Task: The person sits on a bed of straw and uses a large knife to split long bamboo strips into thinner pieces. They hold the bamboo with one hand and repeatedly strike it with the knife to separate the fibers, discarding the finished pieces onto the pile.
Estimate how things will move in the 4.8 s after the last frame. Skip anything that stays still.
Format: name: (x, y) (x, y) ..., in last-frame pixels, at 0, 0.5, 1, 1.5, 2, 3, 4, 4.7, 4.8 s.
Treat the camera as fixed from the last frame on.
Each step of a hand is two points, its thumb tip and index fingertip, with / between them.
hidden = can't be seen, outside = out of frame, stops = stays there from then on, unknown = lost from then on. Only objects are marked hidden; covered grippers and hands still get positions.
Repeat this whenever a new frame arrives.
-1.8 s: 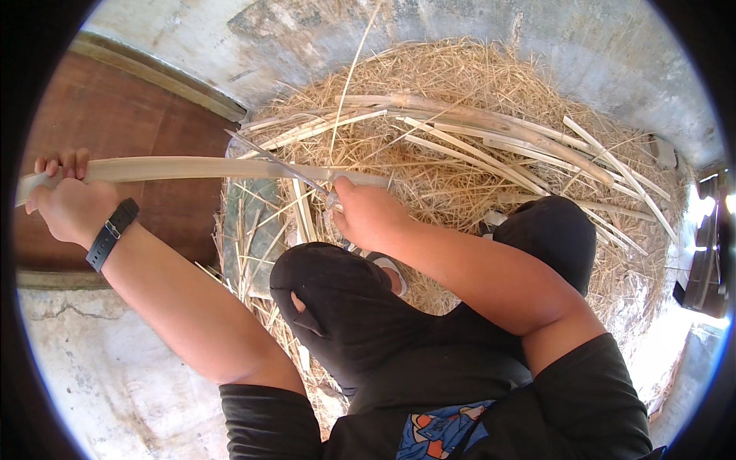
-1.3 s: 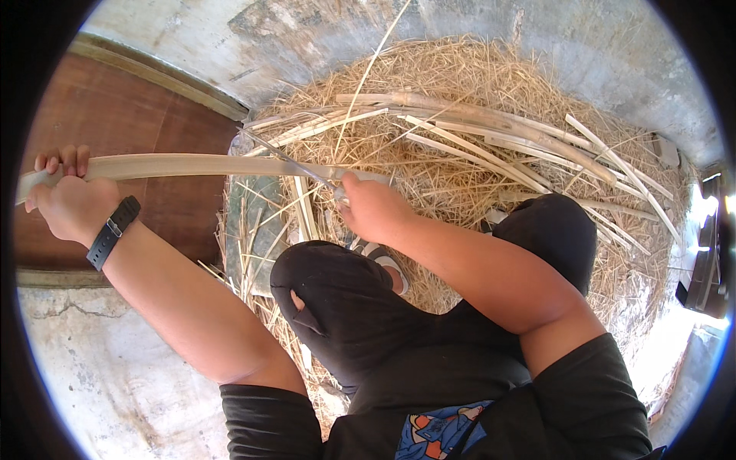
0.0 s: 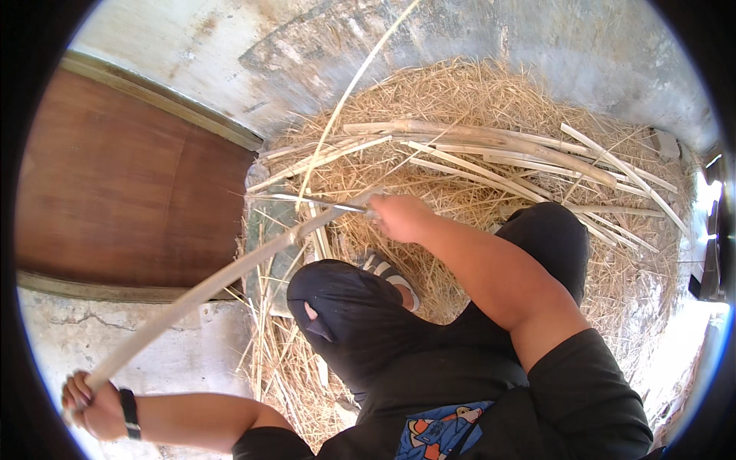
large knife with wooden handle: (322, 202) (301, 207) (330, 167) (399, 151) (443, 116) (346, 178) (381, 177) (295, 191) (290, 195)
long flat bamboo strip: (236, 270) (224, 280) (216, 264) (212, 257) (210, 231) (239, 211) (256, 217) (258, 203) (259, 201)
thin bamboo sliver: (345, 95) (442, 240) (509, 225) (543, 280) (556, 225) hidden hidden hidden hidden
right hand: (382, 222)/(379, 210) (367, 201)/(362, 195) (386, 181)/(384, 177) (430, 176)/(431, 167) (423, 133)/(426, 136) (374, 220)/(382, 205) (401, 217)/(404, 206) (348, 238)/(347, 220) (347, 235)/(350, 219)

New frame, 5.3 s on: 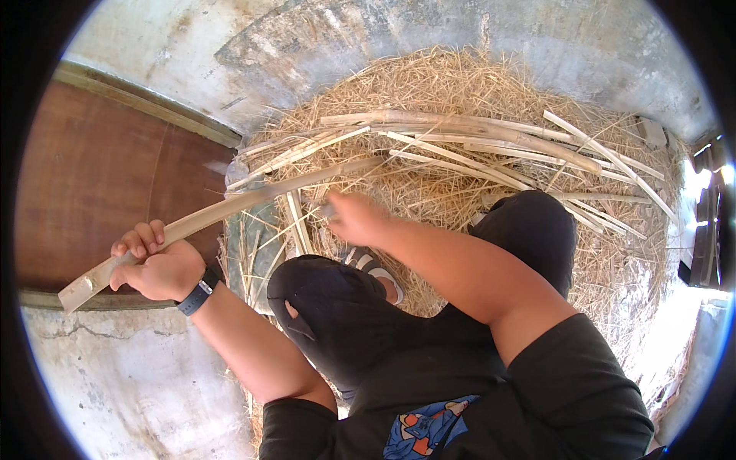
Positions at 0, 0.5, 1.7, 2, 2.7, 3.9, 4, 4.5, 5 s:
large knife with wooden handle: (278, 190) (280, 198) (305, 151) (281, 192) (260, 197) (306, 163) (294, 147) (302, 160) (310, 199)
long flat bamboo strip: (233, 205) (235, 209) (201, 236) (242, 236) (209, 241) (244, 198) (233, 204) (213, 224) (225, 262)
left hand: (105, 282)/(127, 247) (92, 299)/(112, 261) (112, 449)/(110, 443) (103, 367)/(108, 347) (110, 422)/(108, 410) (112, 327)/(119, 291) (107, 341)/(114, 303) (100, 413)/(98, 396) (102, 416)/(103, 399)
right hand: (331, 226)/(331, 207) (338, 226)/(336, 208) (339, 201)/(344, 188) (338, 217)/(340, 202) (323, 231)/(319, 212) (335, 203)/(335, 186) (336, 201)/(337, 183) (345, 203)/(346, 190) (346, 225)/(344, 214)

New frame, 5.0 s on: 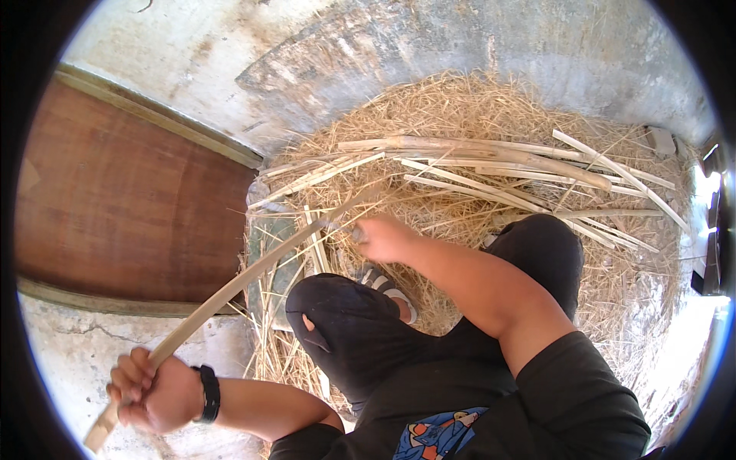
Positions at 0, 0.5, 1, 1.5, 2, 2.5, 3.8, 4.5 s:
large knife with wooden handle: (328, 222) (332, 221) (350, 215) (360, 207) (343, 205) (331, 201) (288, 226) (343, 218)
long flat bamboo strip: (247, 277) (249, 260) (249, 251) (244, 239) (241, 229) (227, 226) (237, 239) (247, 231)
left hand: (116, 405)/(119, 390) (120, 353)/(134, 327) (126, 335)/(147, 312) (120, 320)/(141, 288) (114, 301)/(141, 259) (115, 288)/(140, 243) (120, 306)/(141, 263) (119, 291)/(138, 261)
right hand: (361, 247)/(360, 236) (363, 257)/(361, 245) (375, 253)/(375, 239) (380, 244)/(381, 234) (359, 246)/(364, 235) (362, 243)/(367, 232) (342, 262)/(343, 247) (366, 251)/(368, 241)

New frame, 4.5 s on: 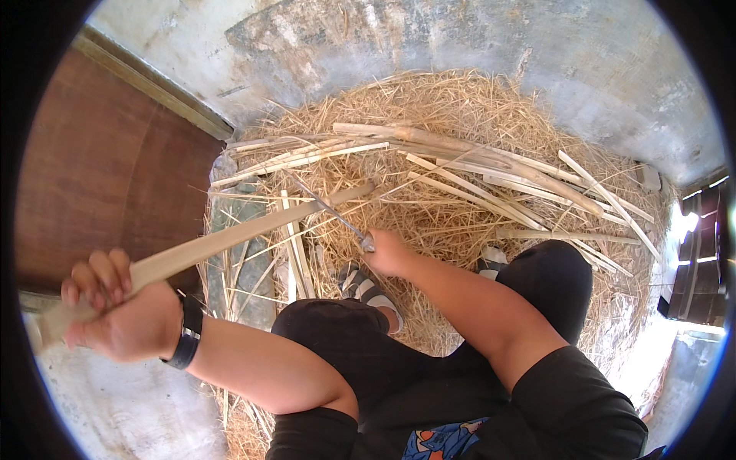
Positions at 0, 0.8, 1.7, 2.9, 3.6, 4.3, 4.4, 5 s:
large knife with wooden handle: (336, 214) (286, 217) (273, 194) (401, 141) (416, 78) (514, 59) (524, 61) (591, 97)
long flat bamboo strip: (233, 236) (237, 231) (214, 246) (235, 207) (229, 211) (278, 174) (278, 172) (414, 142)
left hand: (61, 340)/(78, 287) (60, 351)/(76, 300) outside (123, 444)/(122, 428) (124, 444)/(123, 427) (100, 381)/(100, 365) (98, 377)/(98, 360) unknown
right hand: (361, 255)/(363, 243) (341, 260)/(344, 245) (357, 226)/(355, 201) (428, 173)/(428, 156) (448, 148)/(448, 135) (467, 97)/(477, 102) (474, 96)/(484, 100) (533, 101)/(535, 100)

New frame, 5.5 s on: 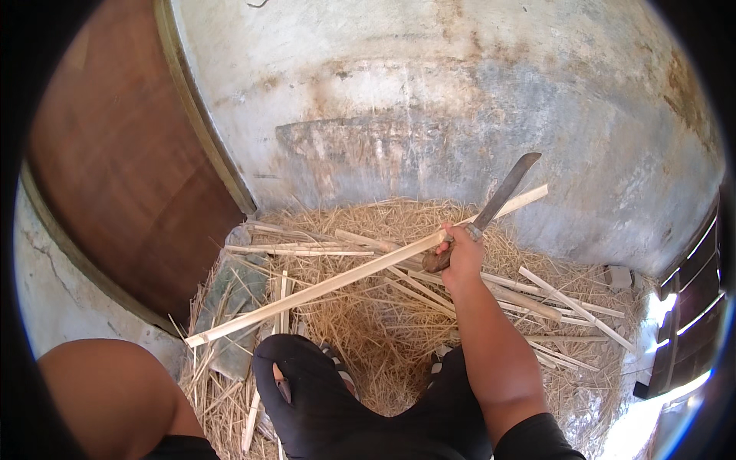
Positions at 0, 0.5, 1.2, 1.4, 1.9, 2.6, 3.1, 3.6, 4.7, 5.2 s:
large knife with wooden handle: (495, 204) (490, 201) (472, 198) (475, 204) (467, 198) (332, 274) (386, 223) (405, 194) (339, 275) (349, 276)
long flat bamboo strip: (370, 268) (368, 270) (371, 268) (382, 271) (394, 253) (330, 251) (327, 263) (326, 271) (327, 264) (335, 269)
left hand: (222, 249)/outside (250, 277)/(246, 19) (331, 384)/(313, 344) (326, 396)/(307, 358) (284, 336)/(267, 290) (245, 403)/(242, 411) (236, 405)/(233, 421) (236, 395)/(230, 412) stops
right hand: (449, 224)/(458, 227) (444, 223)/(452, 225) (431, 224)/(441, 224) (431, 226)/(439, 227) (422, 227)/(430, 226) (406, 258)/(406, 252) (428, 250)/(430, 245) (438, 240)/(442, 235) (410, 262)/(409, 256) (414, 268)/(415, 264)

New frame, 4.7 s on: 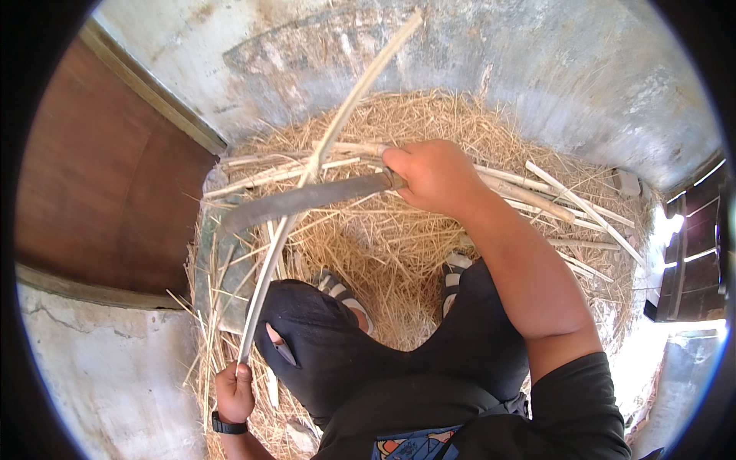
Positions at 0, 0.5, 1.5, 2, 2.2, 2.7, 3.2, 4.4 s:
large knife with wooden handle: (320, 195) (331, 194) (334, 145) (396, 81) (318, 175) (322, 212) (319, 201) (335, 144)
long flat bamboo strip: (306, 184) (316, 188) (322, 160) (312, 169) (311, 160) (338, 170) (327, 169) (318, 157)
left hand: (243, 365)/(246, 383) (245, 368)/(247, 384) (259, 360)/(275, 371) (255, 357)/(257, 369) (260, 355)/(266, 365) (270, 358)/(274, 368) (265, 356)/(266, 361) (258, 355)/(262, 361)
right hand: (406, 165)/(404, 157) (412, 171)/(413, 166) (402, 172)/(401, 164) (427, 140)/(428, 135) (398, 173)/(401, 166) (401, 189)/(396, 180) (392, 196)/(397, 178) (403, 169)/(404, 159)

